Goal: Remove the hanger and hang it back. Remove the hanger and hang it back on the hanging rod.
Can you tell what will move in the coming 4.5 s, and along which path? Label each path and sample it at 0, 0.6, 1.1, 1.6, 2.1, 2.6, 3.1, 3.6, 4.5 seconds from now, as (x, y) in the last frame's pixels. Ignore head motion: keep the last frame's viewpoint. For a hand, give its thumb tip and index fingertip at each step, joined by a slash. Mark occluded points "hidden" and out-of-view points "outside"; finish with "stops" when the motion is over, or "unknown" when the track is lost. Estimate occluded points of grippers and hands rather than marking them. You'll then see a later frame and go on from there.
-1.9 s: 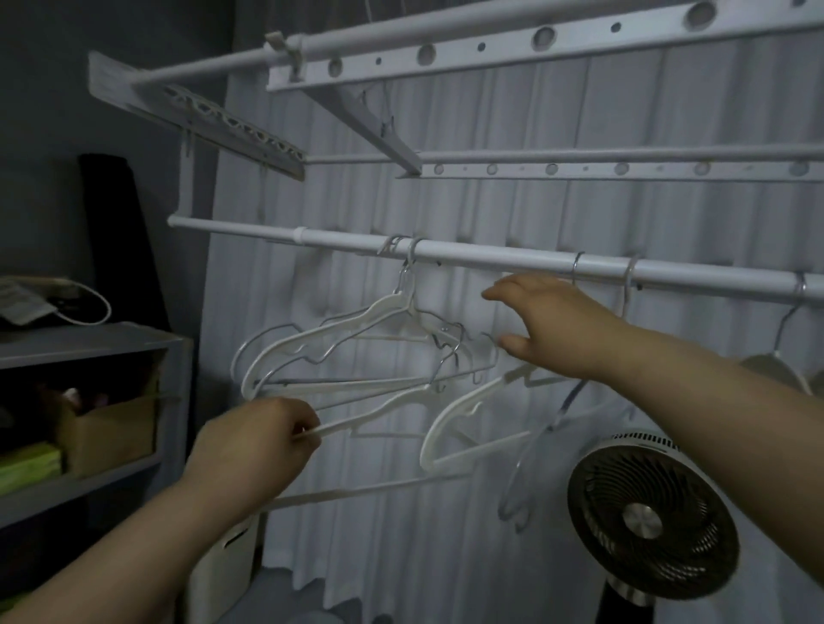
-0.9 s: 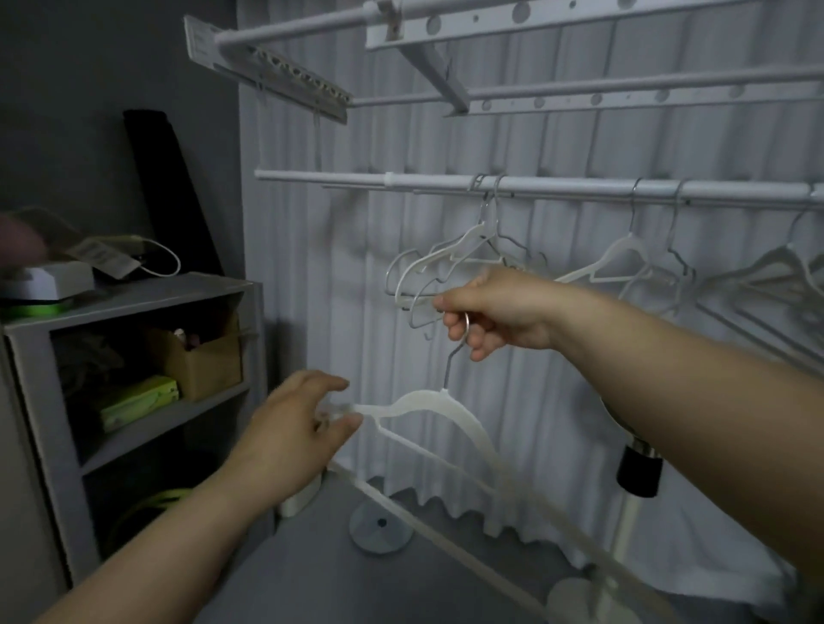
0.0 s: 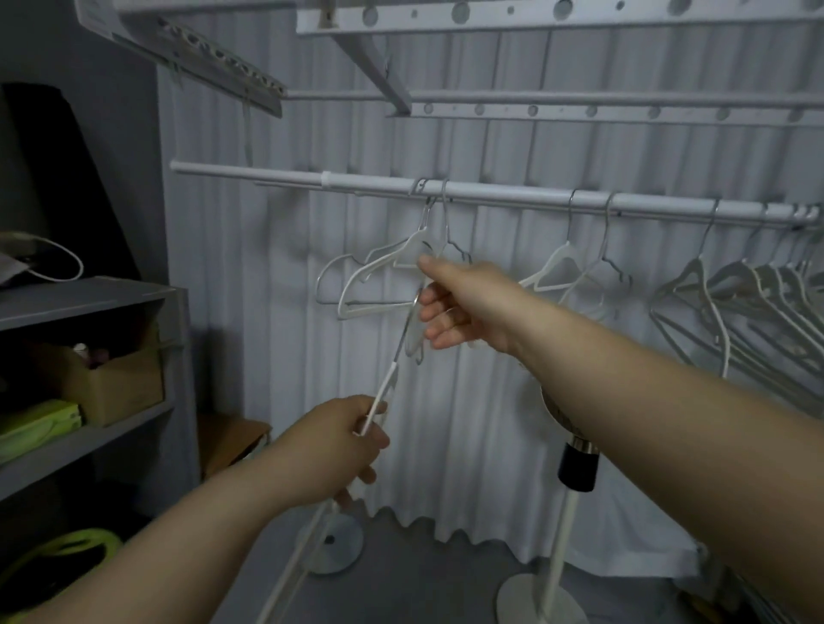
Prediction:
white plastic hanger: (373, 412) (425, 355) (495, 308) (526, 289) (540, 293) (565, 278) (531, 280) (531, 280) (562, 266)
white plastic hanger: (386, 270) (386, 270) (386, 270) (386, 270) (386, 270) (425, 315) (407, 291) (415, 285) (436, 274)
gray wire hanger: (348, 270) (348, 270) (348, 270) (348, 270) (348, 270) (413, 325) (396, 320) (411, 305) (370, 263)
gray wire hanger: (444, 255) (444, 255) (444, 255) (444, 255) (444, 255) (444, 255) (450, 272) (477, 274) (521, 282)
white plastic hanger: (554, 277) (539, 300) (567, 307) (567, 284) (580, 294) (589, 291) (581, 294) (574, 298) (583, 279)
gray wire hanger: (592, 286) (592, 286) (592, 286) (622, 283) (638, 290) (605, 271) hidden hidden (615, 293)
left hand: (375, 430)/(392, 397) (437, 341)/(449, 329) (495, 281)/(500, 273) (537, 264)/(536, 266) (557, 260)/(542, 263) (465, 269)/(457, 239) (414, 264)/(416, 250) (392, 311)/(398, 284) (426, 248)/(427, 251)
right hand: (409, 258)/(421, 301) (499, 284)/(493, 285) (545, 289)/(546, 296) (578, 229)/(574, 192) (577, 229)/(575, 193) (512, 205)/(506, 173) (439, 199)/(438, 178) (480, 203)/(486, 185) (517, 211)/(514, 180)

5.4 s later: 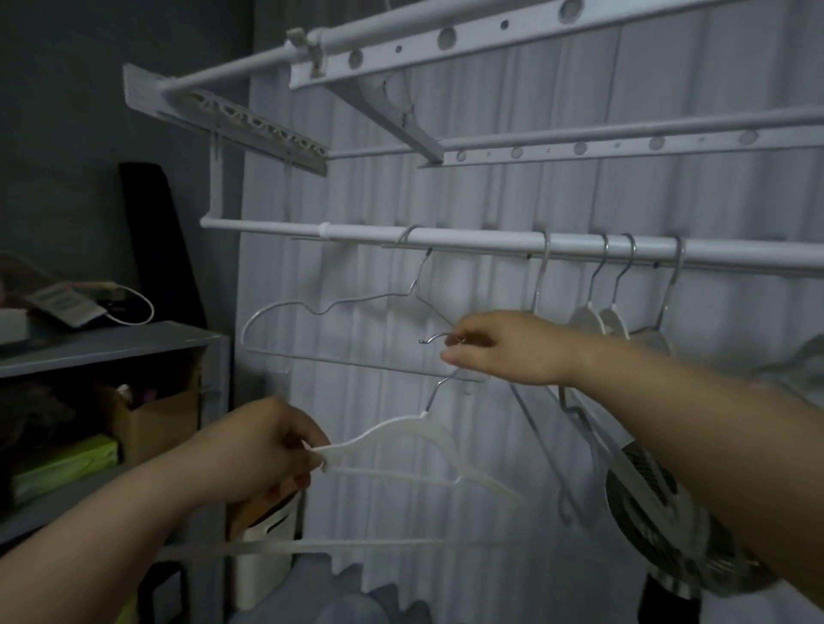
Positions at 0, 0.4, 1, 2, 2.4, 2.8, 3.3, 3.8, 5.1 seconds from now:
white plastic hanger: (599, 412) (599, 412) (599, 412) (570, 380) (583, 380) (580, 379) (572, 379) (555, 364) (379, 300)
white plastic hanger: (399, 463) (235, 603) outside (421, 347) (469, 344) (484, 354) (476, 332) stops
gray wire hanger: (386, 328) (386, 328) (386, 328) (386, 328) (386, 328) (386, 328) (409, 326) (425, 314) (202, 405)
gray wire hanger: (541, 412) (541, 412) (541, 412) (541, 412) (541, 412) (526, 364) (491, 341) stops
white plastic hanger: (631, 412) (631, 412) (631, 412) (599, 380) (608, 378) (602, 376) (596, 381) (596, 374) (348, 298)
left hand: (322, 452)/(331, 471) (166, 522)/(169, 533) outside/(320, 499) (455, 322)/(465, 317) (487, 319)/(494, 321) (518, 318)/(518, 317) (405, 300)/(386, 273) (383, 314)/(376, 307) (192, 361)/(198, 360)
right hand: (434, 352)/(436, 347) (335, 366)/(360, 418) (288, 365)/(287, 419) (563, 272)/(563, 231) (571, 276)/(566, 226) (540, 266)/(545, 216) (539, 268)/(543, 223) (540, 268)/(543, 221) (259, 270)/(265, 292)

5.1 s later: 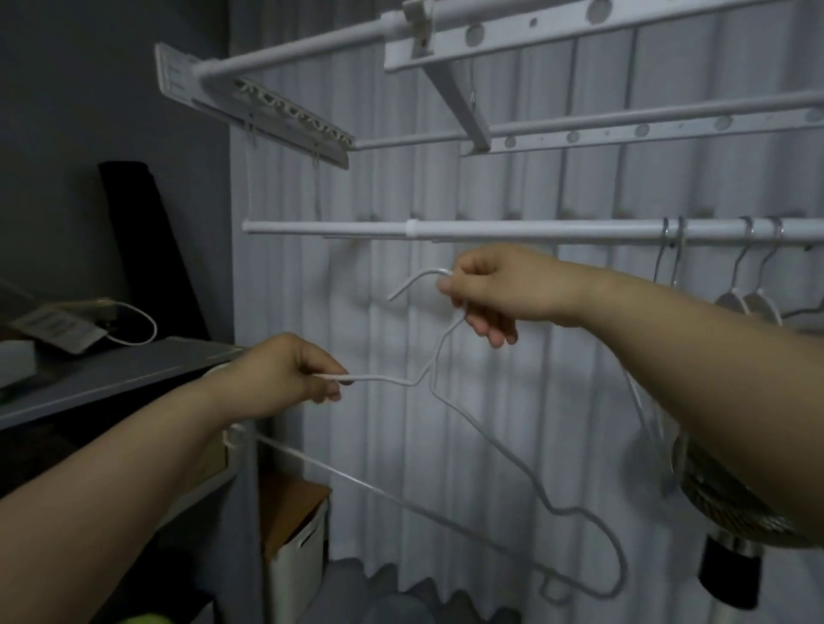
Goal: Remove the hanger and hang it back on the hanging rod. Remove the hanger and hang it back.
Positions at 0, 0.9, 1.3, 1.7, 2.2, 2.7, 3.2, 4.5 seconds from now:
white plastic hanger: (730, 306) (730, 306) (764, 344) (783, 365) (789, 364) hidden hidden hidden
white plastic hanger: (676, 331) (676, 331) (717, 370) (680, 362) (680, 359) (689, 358) (688, 359) (647, 353)
gray wire hanger: (431, 444) (492, 414) (561, 337) (606, 326) (602, 342) (612, 351) (482, 338) (387, 336)
gray wire hanger: (705, 339) (705, 339) (714, 356) (721, 370) (726, 365) (734, 363) (714, 360) (662, 353)
white plastic hanger: (762, 309) (762, 309) (807, 345) outside outside hidden hidden hidden
left hand: (338, 388)/(357, 388) (488, 393)/(510, 387) (518, 316)/(544, 304) (570, 285)/(579, 269) (576, 310)/(579, 295) (593, 313)/(582, 307) (473, 301)/(485, 314) (411, 297)/(414, 292)
right hand: (432, 279)/(455, 305) (508, 266)/(522, 294) (603, 242)/(601, 231) (658, 251)/(650, 216) (656, 256)/(646, 213) (655, 258)/(651, 211) (658, 274)/(658, 226) (634, 267)/(643, 220)

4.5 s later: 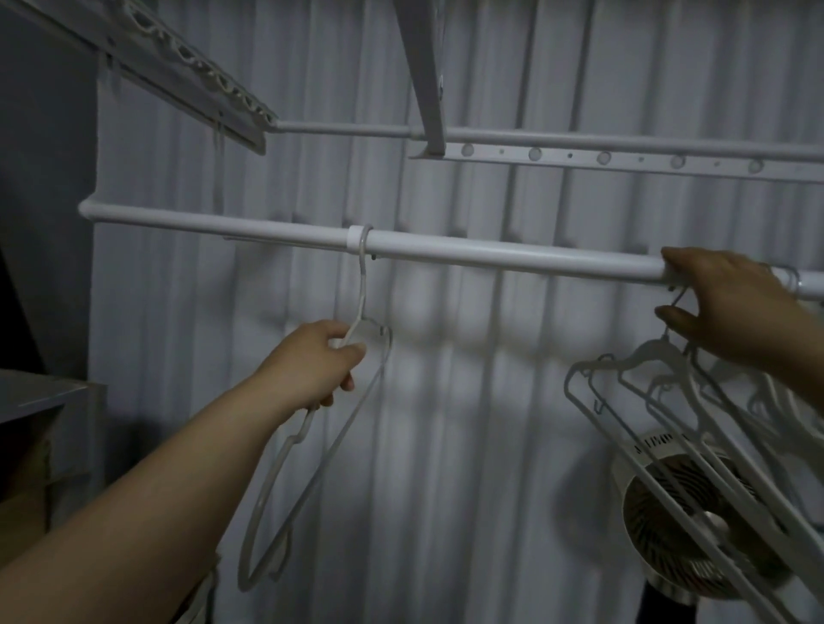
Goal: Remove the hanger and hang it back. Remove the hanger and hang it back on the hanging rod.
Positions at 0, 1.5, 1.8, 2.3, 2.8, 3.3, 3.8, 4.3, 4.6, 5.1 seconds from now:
white plastic hanger: hidden hidden hidden hidden hidden (818, 456) outside outside outside outside
white plastic hanger: (676, 425) (583, 404) (485, 404) (399, 404) (404, 401) (393, 398) (369, 374) stops
gray wire hanger: (328, 405) (401, 382) stops
gray wire hanger: (708, 431) outside (809, 450) (768, 446) (771, 441) (796, 440) outside (802, 459) (751, 450) (580, 432)
left hand: (364, 336)/(365, 328) (615, 405)/(624, 386) (507, 390)/(526, 371) (422, 381)/(443, 371) (428, 384)/(450, 364) (445, 365)/(415, 343) (728, 375)/(719, 378) outside/(777, 450) (741, 453)/(707, 399) (556, 403)/(533, 359)
right hand: (654, 312)/(661, 254) (685, 299)/(671, 247) (677, 287)/(671, 249) (678, 303)/(675, 263) (679, 313)/(680, 267) (671, 301)/(673, 240) (745, 285)/(731, 255) (725, 316)/(731, 256) (744, 313)/(739, 256) (735, 316)/(735, 261)

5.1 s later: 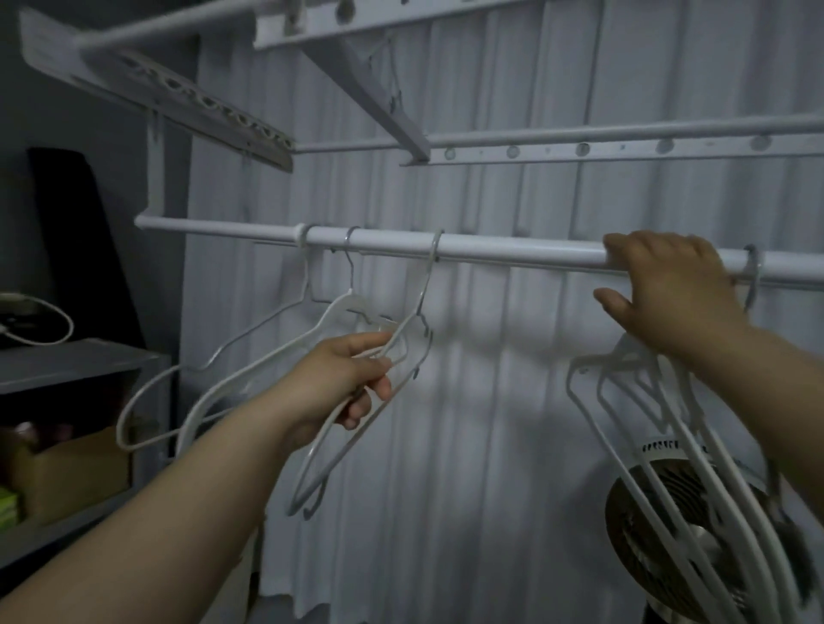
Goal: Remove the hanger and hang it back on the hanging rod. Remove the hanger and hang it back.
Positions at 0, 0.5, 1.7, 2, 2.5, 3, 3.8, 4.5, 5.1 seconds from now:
white plastic hanger: (669, 431) (614, 421) (572, 400) (595, 426) (663, 446) (556, 414) (383, 364) (388, 369) (393, 366)
gray wire hanger: (386, 380) (353, 375) (344, 363) stops
white plastic hanger: (698, 431) (665, 430) (669, 421) (680, 434) (687, 447) (684, 443) (658, 429) (596, 418) (609, 401)
gray wire hanger: (766, 444) (700, 414) (730, 463) (730, 463) (730, 463) (730, 463) (730, 463) (730, 463) (693, 438)
left hand: (385, 359)/(391, 327) (349, 354)/(358, 326) (358, 293)/(360, 277) (570, 504)/(577, 493) (683, 556)/(738, 570) (497, 431)/(529, 433) (323, 395)/(348, 401) (320, 404)/(342, 403) (480, 409)/(476, 377)
right hand: (595, 294)/(606, 241) (586, 299)/(597, 245) (615, 304)/(654, 255) (672, 411)/(701, 370) (659, 450)/(659, 430) (665, 397)/(684, 357) (594, 298)/(599, 243) (581, 292)/(587, 233) (697, 275)/(691, 242)

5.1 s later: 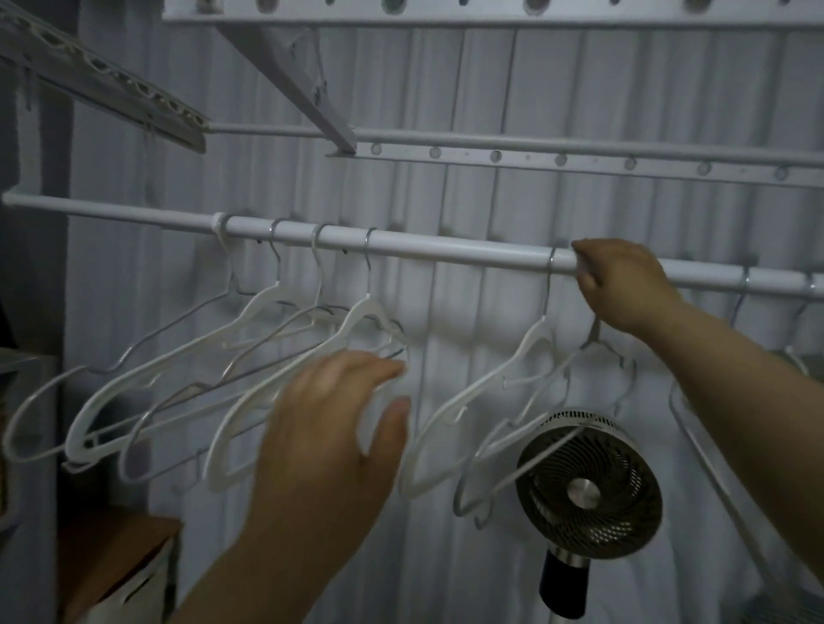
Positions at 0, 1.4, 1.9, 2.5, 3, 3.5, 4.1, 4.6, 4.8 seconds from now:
white plastic hanger: (502, 380) (401, 368) (383, 366) (391, 365) stops
gray wire hanger: (566, 405) (578, 403) (578, 403) (578, 403) (582, 401) (520, 403) (431, 390) (445, 393) (454, 395)
left hand: (400, 393)/(398, 366) (349, 394)/(346, 411) (325, 385)/(325, 390) (357, 395)/(335, 373) (593, 423)/(552, 362) (504, 389)/(491, 395) (399, 379)/(407, 406) (418, 380)/(411, 388) (423, 383)/(419, 389)
right hand: (576, 275)/(573, 247) (576, 286)/(563, 243) (588, 286)/(570, 243) (579, 287)/(569, 241) (616, 283)/(618, 253) (623, 291)/(619, 250) stops

